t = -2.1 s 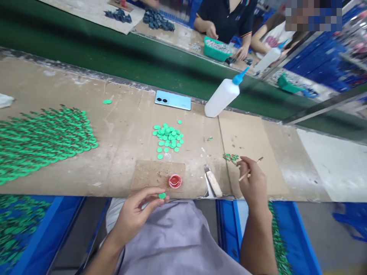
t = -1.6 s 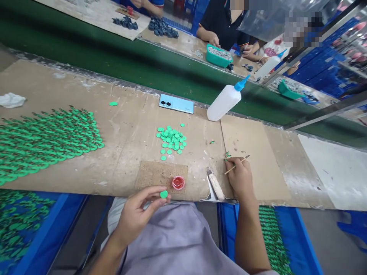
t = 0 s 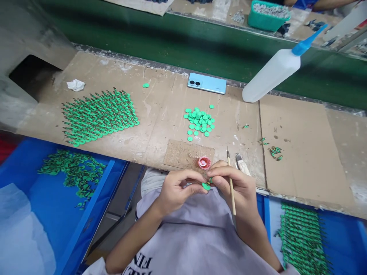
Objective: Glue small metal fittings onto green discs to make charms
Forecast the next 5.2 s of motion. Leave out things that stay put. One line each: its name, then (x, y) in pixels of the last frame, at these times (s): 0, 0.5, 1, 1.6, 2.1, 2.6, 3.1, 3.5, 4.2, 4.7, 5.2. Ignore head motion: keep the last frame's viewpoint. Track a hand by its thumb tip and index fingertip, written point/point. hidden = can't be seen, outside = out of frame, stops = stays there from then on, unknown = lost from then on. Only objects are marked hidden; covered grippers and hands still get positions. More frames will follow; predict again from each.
thin wooden glue brush: (231, 183) (227, 186) (228, 186) (227, 182) (226, 180) (224, 181) stops
green disc: (206, 186) (204, 190) (205, 195) (205, 195) (206, 192) (205, 194) (202, 195) (205, 193) stops
small metal fitting: (210, 181) (206, 186) (206, 189) (207, 191) (207, 188) (206, 190) (202, 191) (206, 189) stops
left hand: (211, 190)/(207, 185) (205, 192)/(204, 193) (204, 193)/(202, 197) (205, 192)/(193, 197) (206, 191)/(193, 194) (203, 190)/(195, 198) (203, 191)/(184, 200) (207, 193)/(194, 196) (203, 190)/(186, 197) (209, 195)/(195, 194) (206, 192)/(192, 194)
right hand: (211, 178)/(207, 176) (207, 182)/(203, 183) (208, 187)/(206, 187) (208, 186)/(211, 184) (206, 182)/(209, 181) (205, 184)/(208, 183) (203, 187)/(207, 184) (205, 184)/(209, 182) (205, 184)/(206, 181) (206, 180)/(208, 180) (203, 180)/(206, 181)

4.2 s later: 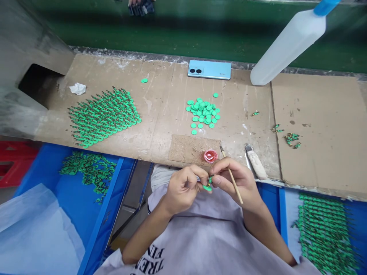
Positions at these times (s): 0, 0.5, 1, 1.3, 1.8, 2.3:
left hand: (209, 185)/(191, 193) (216, 190)/(201, 189) (212, 187)/(197, 189) (214, 188)/(190, 192) (213, 187)/(191, 191) (214, 187)/(198, 190)

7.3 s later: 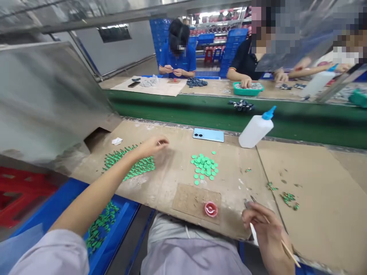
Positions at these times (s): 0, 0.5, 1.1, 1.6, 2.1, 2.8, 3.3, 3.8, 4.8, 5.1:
thin wooden glue brush: (274, 231) (276, 240) (244, 213) (232, 206) (229, 205) (229, 205) (244, 214) (244, 217) (233, 234) (230, 235)
green disc: (197, 183) (198, 175) (195, 187) (191, 201) (191, 211) (197, 213) (201, 215) (201, 216) (203, 219) (202, 219)
left hand: (174, 141)/(173, 139) (199, 180)/(199, 177) (188, 175)/(195, 175) (191, 203)/(190, 205) (195, 216)/(191, 210) (198, 218)/(200, 209) (206, 220)/(202, 213) (207, 220)/(203, 213) (207, 222)/(205, 216) (206, 221)/(205, 217)
right hand: (277, 225)/(249, 207) (267, 224)/(252, 215) (224, 205)/(223, 210) (217, 203)/(215, 212) (214, 201)/(214, 213) (212, 203)/(212, 213) (225, 207)/(222, 211) (226, 211)/(222, 213) (214, 224)/(209, 226) (210, 224)/(207, 227)

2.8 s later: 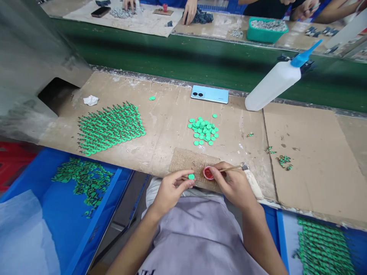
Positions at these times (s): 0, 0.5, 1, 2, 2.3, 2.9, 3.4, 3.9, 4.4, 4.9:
thin wooden glue brush: (227, 169) (246, 177) (244, 179) (231, 195) (228, 196) (257, 193) (229, 169) (240, 173) (248, 188) (241, 183)
green disc: (192, 176) (196, 178) (196, 178) (197, 181) stops
left hand: (194, 181)/(195, 173) (203, 183)/(197, 177) (203, 183)/(198, 177) (203, 185)/(200, 179) stops
right hand: (210, 168)/(208, 176) (225, 171)/(220, 175) (225, 174)/(220, 177) (211, 186)/(207, 189) (207, 187)/(204, 190) (226, 182)/(224, 180) (215, 167)/(210, 176) (224, 169)/(216, 175) (226, 179)/(220, 179) (222, 177)/(217, 179)

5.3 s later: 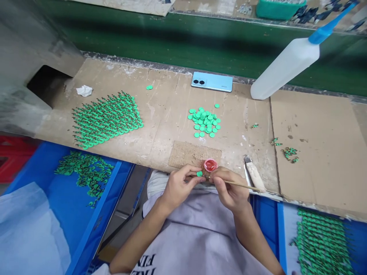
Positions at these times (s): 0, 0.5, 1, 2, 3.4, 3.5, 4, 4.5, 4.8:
thin wooden glue brush: (234, 183) (231, 180) (227, 193) (294, 141) (231, 192) (232, 192) (230, 191) (225, 186) (227, 188)
green disc: (200, 173) (199, 174) (200, 174) (196, 172) (202, 196) (203, 197) (204, 203) (205, 206) (206, 207)
small metal fitting: hidden hidden hidden hidden (204, 194) (204, 195) (206, 201) stops
left hand: (204, 178)/(202, 172) (204, 177)/(202, 172) (197, 176)/(202, 173) (197, 175)/(199, 171) (212, 203)/(203, 197) (213, 205)/(201, 199) (215, 215)/(203, 207) (219, 223)/(193, 211) (217, 220)/(197, 211)
right hand: (214, 178)/(209, 182) (213, 176)/(207, 181) (206, 185)/(197, 185) (273, 135)/(272, 140) (207, 194)/(206, 198) (207, 197)/(208, 198) (207, 199)/(211, 204) (206, 201)/(209, 194) (207, 202)/(212, 196)

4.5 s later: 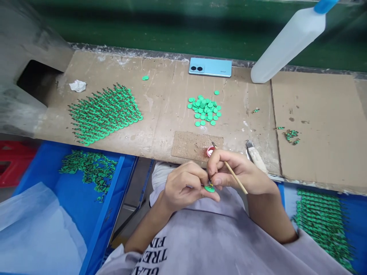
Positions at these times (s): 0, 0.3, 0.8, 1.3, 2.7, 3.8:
thin wooden glue brush: (229, 168) (231, 169) (233, 172) (236, 171) (237, 172) (234, 169)
small metal fitting: (210, 184) (212, 185) (213, 187) (214, 183) (214, 181) (217, 179)
left hand: (225, 202)/(200, 194) (223, 201)/(203, 194) (221, 201)/(205, 203) (226, 202)/(206, 190) (228, 202)/(200, 190) (227, 195)/(199, 187)
right hand: (212, 183)/(214, 177) (213, 184)/(217, 179) (213, 187)/(217, 177) (214, 184)/(221, 178) (215, 183)/(221, 178) (217, 176)/(219, 173)

